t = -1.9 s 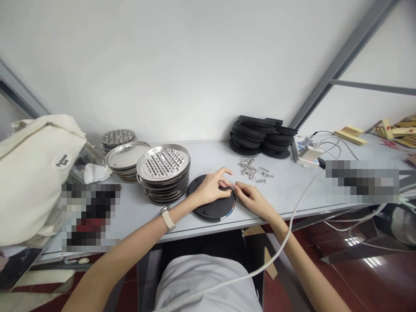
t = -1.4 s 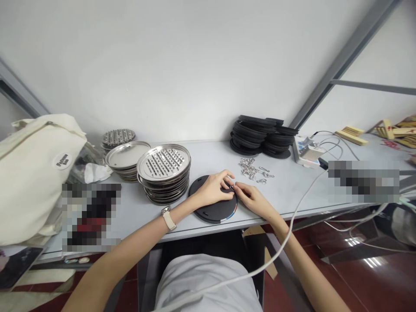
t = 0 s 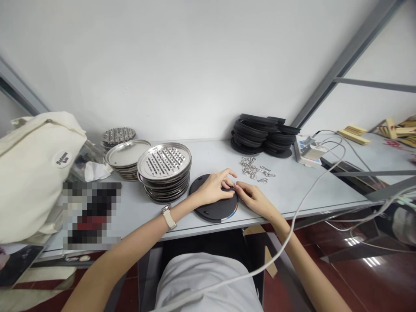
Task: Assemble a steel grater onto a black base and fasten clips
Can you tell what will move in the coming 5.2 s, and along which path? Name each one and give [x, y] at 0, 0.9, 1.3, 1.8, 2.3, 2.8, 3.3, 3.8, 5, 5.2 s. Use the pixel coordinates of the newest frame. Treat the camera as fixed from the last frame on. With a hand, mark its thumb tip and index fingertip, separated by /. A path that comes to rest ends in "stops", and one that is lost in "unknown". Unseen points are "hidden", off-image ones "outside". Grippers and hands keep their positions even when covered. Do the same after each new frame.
right hand: [235, 187]/[240, 196] [235, 187]/[241, 196] [235, 187]/[244, 196] [233, 186]/[239, 195] [234, 186]/[237, 196] [235, 187]/[238, 196] [234, 186]/[239, 195] [234, 187]/[239, 197] [234, 186]/[230, 191] [234, 186]/[231, 192]

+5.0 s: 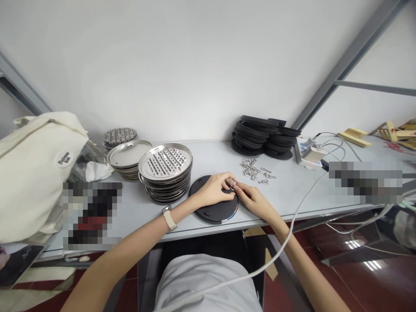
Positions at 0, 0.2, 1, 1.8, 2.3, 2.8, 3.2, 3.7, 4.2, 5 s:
right hand: [234, 188]/[231, 192] [234, 188]/[232, 194] [234, 188]/[241, 198] [233, 185]/[238, 196] [234, 188]/[241, 197] [235, 188]/[242, 198] [234, 187]/[241, 197] [234, 188]/[241, 198] [234, 188]/[238, 197] [235, 188]/[243, 198]

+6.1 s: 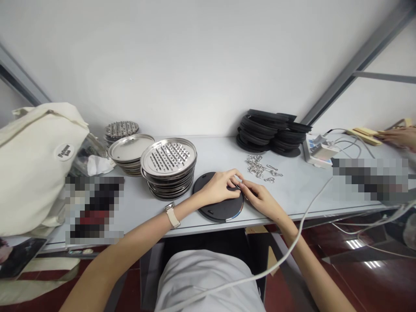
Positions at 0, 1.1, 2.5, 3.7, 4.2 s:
right hand: [240, 185]/[238, 192] [240, 186]/[246, 196] [241, 186]/[247, 196] [239, 185]/[242, 194] [239, 186]/[242, 195]

